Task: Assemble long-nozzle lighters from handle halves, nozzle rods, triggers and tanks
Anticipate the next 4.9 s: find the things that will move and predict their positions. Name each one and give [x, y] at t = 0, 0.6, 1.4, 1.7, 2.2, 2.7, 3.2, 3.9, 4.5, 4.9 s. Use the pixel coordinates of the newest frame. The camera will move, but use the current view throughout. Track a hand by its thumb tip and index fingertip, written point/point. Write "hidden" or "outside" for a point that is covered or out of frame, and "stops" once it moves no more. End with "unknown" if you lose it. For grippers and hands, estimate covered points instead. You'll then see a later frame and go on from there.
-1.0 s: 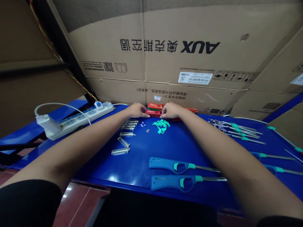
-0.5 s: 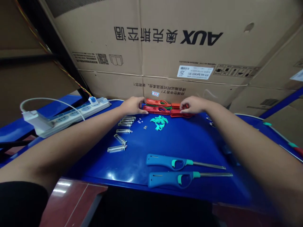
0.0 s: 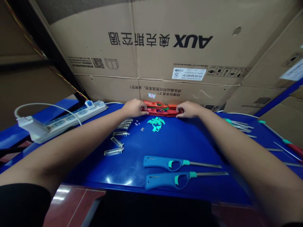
blue long-nozzle lighter: [174, 164] [174, 164] [174, 164] [174, 164] [174, 164] [174, 164] [174, 164] [174, 164] [179, 157] [181, 153]
blue long-nozzle lighter: [248, 154] [248, 154] [248, 154] [248, 154] [248, 154] [248, 154] [248, 154] [248, 154] [205, 138] [207, 138]
left hand: [148, 113]/[145, 112] [149, 116]/[147, 110] [150, 114]/[149, 111] [148, 111]/[148, 111] [149, 114]/[147, 110] [192, 173]/[182, 141] [180, 135]/[177, 123] [168, 136]/[170, 132] [166, 160]/[166, 153] [168, 149]/[173, 145]
right hand: [177, 117]/[179, 115] [176, 117]/[175, 111] [176, 119]/[175, 115] [176, 118]/[176, 115] [175, 117]/[178, 114] [258, 160]/[245, 142] [224, 140]/[218, 130] [211, 125]/[207, 123] [190, 139]/[186, 133] [217, 132]/[214, 132]

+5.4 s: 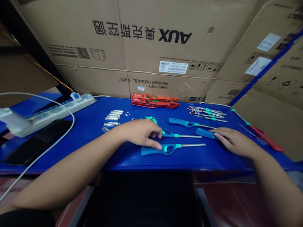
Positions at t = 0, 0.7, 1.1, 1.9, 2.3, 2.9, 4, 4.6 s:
blue long-nozzle lighter: [169, 149] [167, 142] stops
blue long-nozzle lighter: [189, 124] [188, 121] [187, 120] [182, 120] [181, 121] [177, 120] [186, 123] [187, 123]
left hand: [159, 148]/[160, 140] [155, 141]/[158, 136] [153, 150]/[155, 141] [170, 125]/[170, 118] [172, 125]/[171, 118] [171, 125]/[175, 113] [168, 124]/[171, 118] [168, 124]/[172, 118]
right hand: [213, 134]/[206, 134] [185, 118]/[181, 120] [183, 121]/[177, 117] [182, 124]/[180, 121] [179, 126]/[178, 121] [177, 124]/[173, 120] [188, 127]/[184, 120] [188, 127]/[185, 120]

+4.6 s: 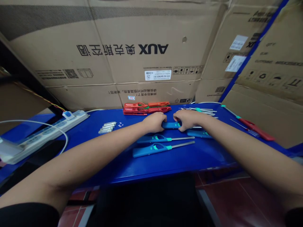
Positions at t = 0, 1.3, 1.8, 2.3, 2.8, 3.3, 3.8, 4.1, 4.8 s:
blue long-nozzle lighter: [159, 148] [159, 148] [159, 148] [159, 148] [159, 148] [159, 148] [162, 149] [167, 156] [169, 151]
blue long-nozzle lighter: [159, 139] [159, 139] [163, 138] [165, 137] [167, 136] [162, 127] [162, 137] stops
left hand: [161, 129]/[165, 123] [172, 129]/[168, 121] [161, 145]/[162, 135] [164, 140]/[167, 134] [166, 140]/[164, 135] [162, 134]/[160, 126] [169, 145]/[166, 136] [167, 162]/[162, 153] [164, 158]/[157, 148]
right hand: [181, 130]/[177, 123] [188, 124]/[188, 121] [169, 140]/[170, 139] [170, 140]/[176, 143] [173, 139]/[179, 143] [176, 125]/[174, 116] [170, 150]/[171, 149] [170, 161]/[175, 160] [181, 151]/[180, 143]

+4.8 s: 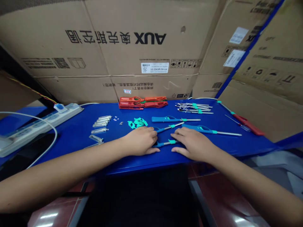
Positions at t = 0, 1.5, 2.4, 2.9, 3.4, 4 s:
blue long-nozzle lighter: [164, 144] [153, 144] stops
blue long-nozzle lighter: [171, 119] [171, 119] [171, 119] [171, 118] [166, 119] [164, 117]
blue long-nozzle lighter: [203, 129] [212, 138] [205, 132] [194, 133] stops
left hand: [159, 151]/[152, 142] [202, 131]/[203, 129] [197, 137]/[192, 127] [160, 117]/[162, 113] [157, 123]/[161, 119] [155, 120]/[156, 116]
right hand: [175, 145]/[175, 137] [217, 147]/[222, 155] [213, 136]/[208, 132] [194, 122]/[187, 116] [170, 121]/[164, 118] [168, 122]/[165, 116]

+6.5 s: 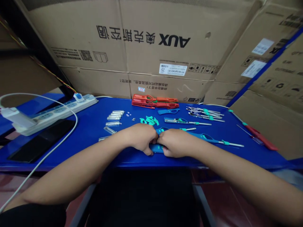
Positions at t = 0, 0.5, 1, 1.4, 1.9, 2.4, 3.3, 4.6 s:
blue long-nozzle lighter: [165, 130] [165, 130] [165, 130] [165, 130] [165, 130] [165, 130] [165, 130] [158, 132]
blue handle half: hidden hidden hidden hidden [155, 149] [157, 154] [165, 111] [168, 112]
left hand: [150, 154]/[151, 146] [152, 152]/[150, 144] [150, 155]/[152, 147] [150, 158]/[153, 148] [151, 157]/[150, 146] [143, 151]/[149, 146] [152, 111]/[151, 114] [149, 138]/[151, 134]
right hand: [166, 150]/[163, 148] [166, 153]/[160, 147] [168, 154]/[161, 148] [168, 152]/[161, 147] [168, 151]/[160, 145] [165, 140]/[160, 141] [173, 111]/[173, 112] [164, 136]/[160, 130]

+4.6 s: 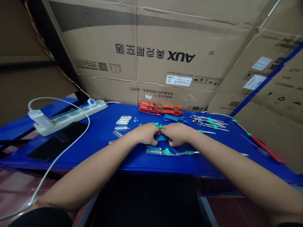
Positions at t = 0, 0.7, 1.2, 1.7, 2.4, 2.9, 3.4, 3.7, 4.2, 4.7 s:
blue long-nozzle lighter: [206, 145] [206, 145] [206, 145] [206, 145] [206, 145] [206, 145] [206, 145] [206, 145] [206, 145] [214, 147]
blue handle half: [176, 119] [176, 119] [174, 120] [173, 120] [172, 118] [171, 116] [170, 116] [169, 116] [174, 117] [174, 117]
blue handle half: hidden [167, 134] [172, 116] [174, 118] [172, 117] [171, 115] [170, 115] [169, 115] [173, 116] [173, 116]
left hand: [156, 144]/[157, 139] [159, 141]/[159, 133] [165, 117]/[163, 116] [168, 122]/[169, 115] [171, 121]/[167, 118] [167, 121]/[167, 116] [163, 120]/[164, 112] [163, 121]/[164, 110] [166, 118]/[166, 112] [203, 148]/[199, 142]
right hand: [170, 142]/[166, 136] [179, 137]/[172, 130] [177, 119]/[176, 118] [178, 120]/[177, 119] [178, 123]/[175, 121] [179, 120]/[176, 119] [176, 119]/[174, 119] [174, 119]/[173, 119] [189, 126]/[188, 127] [215, 151]/[205, 145]

